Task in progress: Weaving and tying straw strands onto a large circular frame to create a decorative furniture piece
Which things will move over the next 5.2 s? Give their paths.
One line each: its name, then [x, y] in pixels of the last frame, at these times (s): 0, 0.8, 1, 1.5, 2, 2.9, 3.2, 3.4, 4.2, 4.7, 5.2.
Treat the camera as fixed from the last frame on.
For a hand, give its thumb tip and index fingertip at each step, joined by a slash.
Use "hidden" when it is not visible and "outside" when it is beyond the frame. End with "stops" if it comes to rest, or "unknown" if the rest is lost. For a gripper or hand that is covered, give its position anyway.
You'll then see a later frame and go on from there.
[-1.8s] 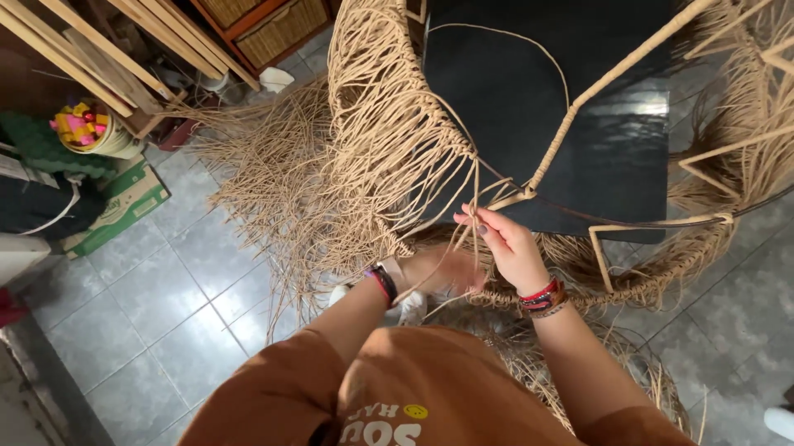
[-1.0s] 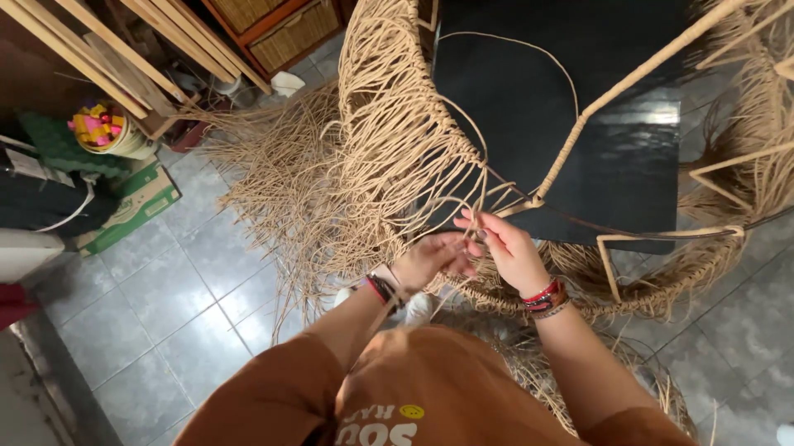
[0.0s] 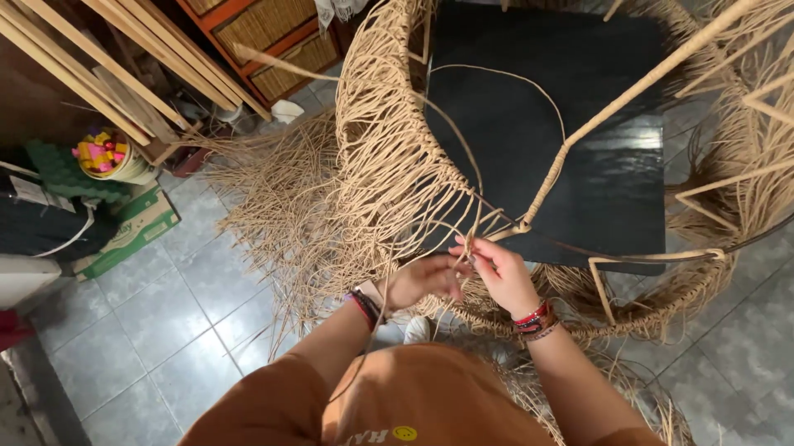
long tan straw strand: [468, 245] [460, 251] [459, 244] [455, 235] [473, 228] [464, 229] [471, 215] [452, 201] hidden hidden hidden
left hand: [453, 291]/[461, 290] [433, 302]/[433, 311] [434, 279]/[443, 284] [449, 235]/[457, 231] [453, 140]/[461, 158] [437, 251]/[446, 271] [465, 249]/[473, 266] [448, 248]/[456, 248] [462, 329]/[461, 357] outside outside
right hand: [472, 256]/[457, 236] [465, 256]/[451, 240] [460, 254]/[446, 241] [455, 252]/[446, 248] [480, 250]/[478, 252] [439, 290]/[439, 299] [490, 209]/[492, 198] [474, 197]/[476, 194] [492, 430]/[512, 405] outside outside

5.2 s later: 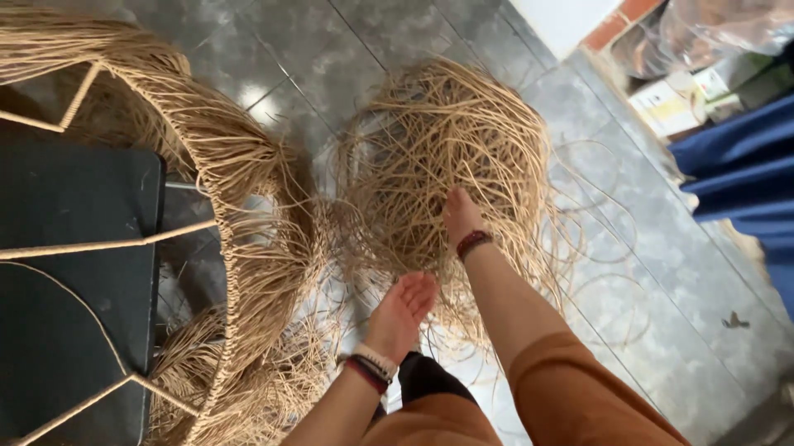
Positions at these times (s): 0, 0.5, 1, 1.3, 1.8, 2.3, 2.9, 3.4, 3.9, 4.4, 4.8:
long tan straw strand: hidden [488, 309] [538, 312] [582, 402] [582, 407] outside outside outside outside outside outside
left hand: [403, 279]/[421, 274] [478, 261]/[500, 267] outside/[471, 441] [496, 368]/[519, 392] outside [623, 381]/[645, 425] outside [651, 430]/outside outside [611, 417]/[636, 437] outside
right hand: [457, 187]/[451, 188] [485, 317]/[498, 343] [553, 305]/[546, 306] [591, 431]/[579, 399] [608, 384]/[577, 376] outside [660, 439]/[605, 404] outside [624, 445]/[601, 436] outside outside

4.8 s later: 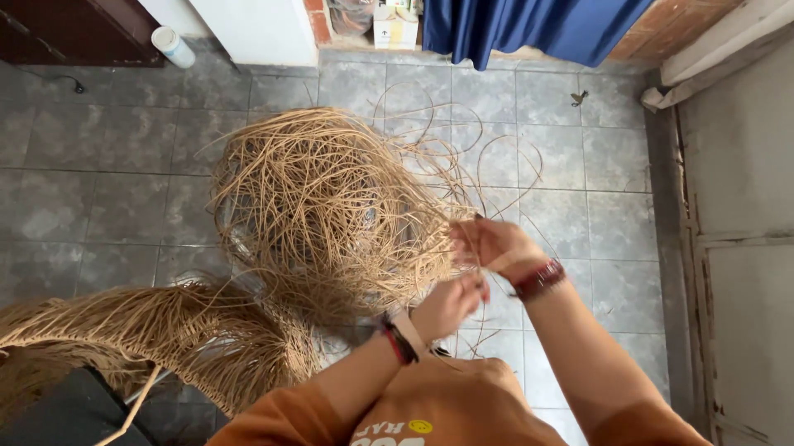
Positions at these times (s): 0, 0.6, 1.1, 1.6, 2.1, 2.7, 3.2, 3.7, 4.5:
long tan straw strand: [474, 248] [466, 232] [447, 296] [464, 228] [431, 182] [438, 227] [432, 242] [465, 214] [467, 229]
left hand: [485, 287]/[479, 308] [461, 252]/[480, 274] [430, 215]/[453, 224] [438, 253]/[459, 255] [439, 188]/[448, 208] [427, 243]/[429, 262] [432, 255]/[439, 275] [451, 239]/[447, 225] [441, 240]/[441, 253]
right hand: [475, 223]/[452, 228] [473, 219]/[450, 241] [469, 282]/[460, 302] [470, 217]/[467, 230] [447, 239]/[458, 212] [427, 233]/[427, 214] [442, 251]/[427, 242] [511, 208]/[482, 213] [486, 235]/[477, 229]

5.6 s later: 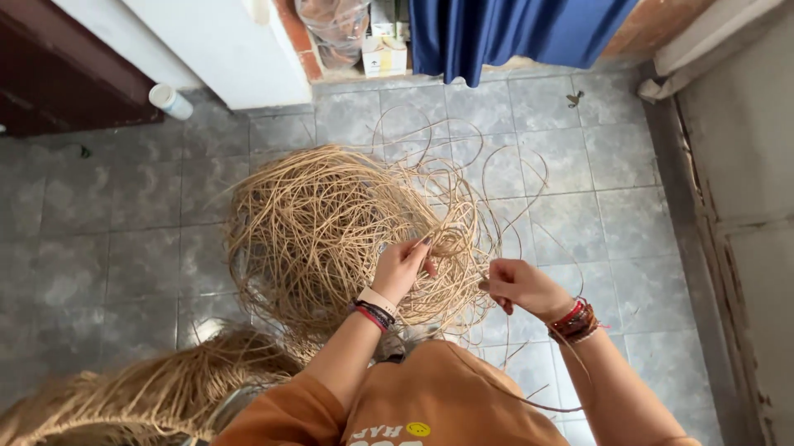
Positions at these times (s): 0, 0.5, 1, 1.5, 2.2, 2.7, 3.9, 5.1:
long tan straw strand: [478, 275] [457, 260] [461, 268] [466, 276] [448, 274] [460, 236] [526, 301] [466, 342]
left hand: [432, 246]/[436, 265] [456, 262]/[453, 268] [460, 267]/[455, 273] [440, 243]/[443, 243] [428, 203]/[448, 215] [422, 259]/[433, 260] [391, 347]/[407, 335] [417, 420]/[419, 434]
right hand: [484, 285]/[491, 291] [462, 265]/[466, 263] [461, 273]/[464, 274] [485, 310]/[466, 283] [477, 286]/[465, 285] [466, 223]/[441, 232] [632, 260]/[637, 272] [541, 291]/[528, 282]

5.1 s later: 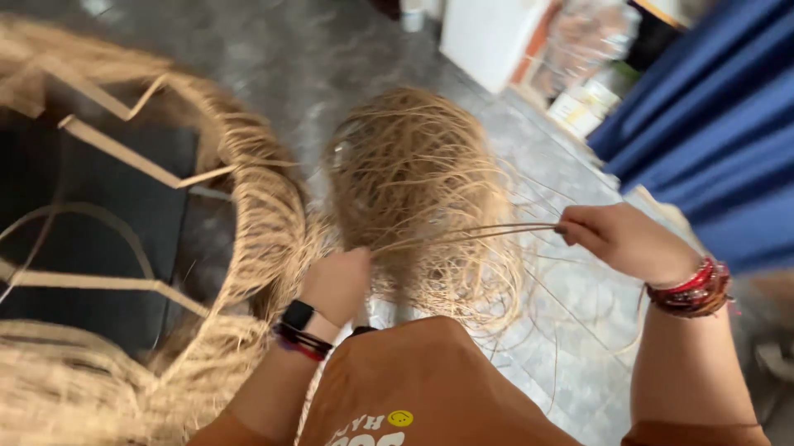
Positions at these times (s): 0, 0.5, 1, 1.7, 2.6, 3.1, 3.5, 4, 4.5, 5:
long tan straw strand: [465, 234] [267, 287] [148, 378] [77, 364] outside [49, 303] [46, 306] [41, 290] [27, 309] [45, 313]
left hand: [378, 256]/[366, 273] [236, 348]/[241, 358] outside [86, 379]/[63, 366] outside [81, 296]/[44, 299] [93, 316]/[96, 315] [42, 295]/[16, 299] [45, 314]/[39, 314] [69, 321]/[87, 317]
right hand: [555, 232]/[549, 232] [309, 247]/[316, 246] [164, 309]/[193, 304] [79, 350]/[90, 354] outside outside [44, 313]/[54, 324] [57, 284]/[52, 286] [55, 296]/[61, 301] [66, 296]/[56, 306]

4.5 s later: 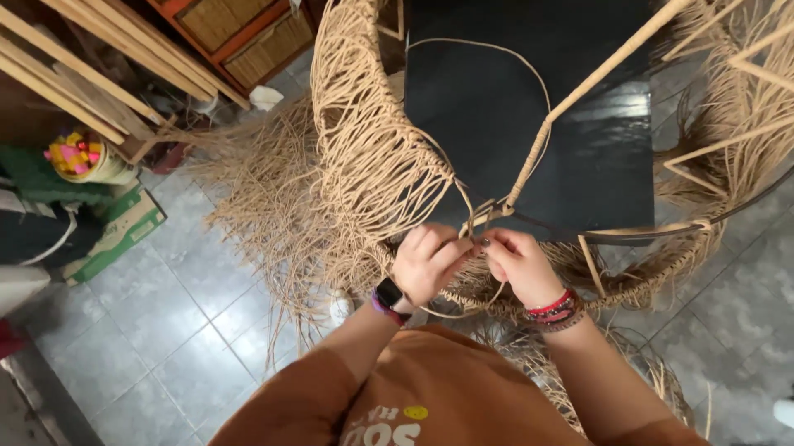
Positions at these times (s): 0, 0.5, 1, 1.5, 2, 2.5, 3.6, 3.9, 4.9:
long tan straw strand: [473, 225] [466, 233] [467, 236] [464, 235] [460, 236] stops
left hand: [469, 256]/[469, 247] [458, 269]/[459, 273] [469, 289]/[483, 285] [471, 296]/[478, 297] [461, 292]/[463, 298] [458, 318]/[459, 326] [457, 274]/[461, 297] [453, 274]/[457, 272] [456, 279]/[465, 288]
right hand: [484, 242]/[478, 250] [482, 249]/[473, 241] [472, 241]/[466, 237] [468, 238]/[463, 233] [468, 240]/[458, 229] [461, 238]/[450, 227] [454, 237]/[445, 223] [462, 236]/[453, 223] [461, 237]/[451, 220]

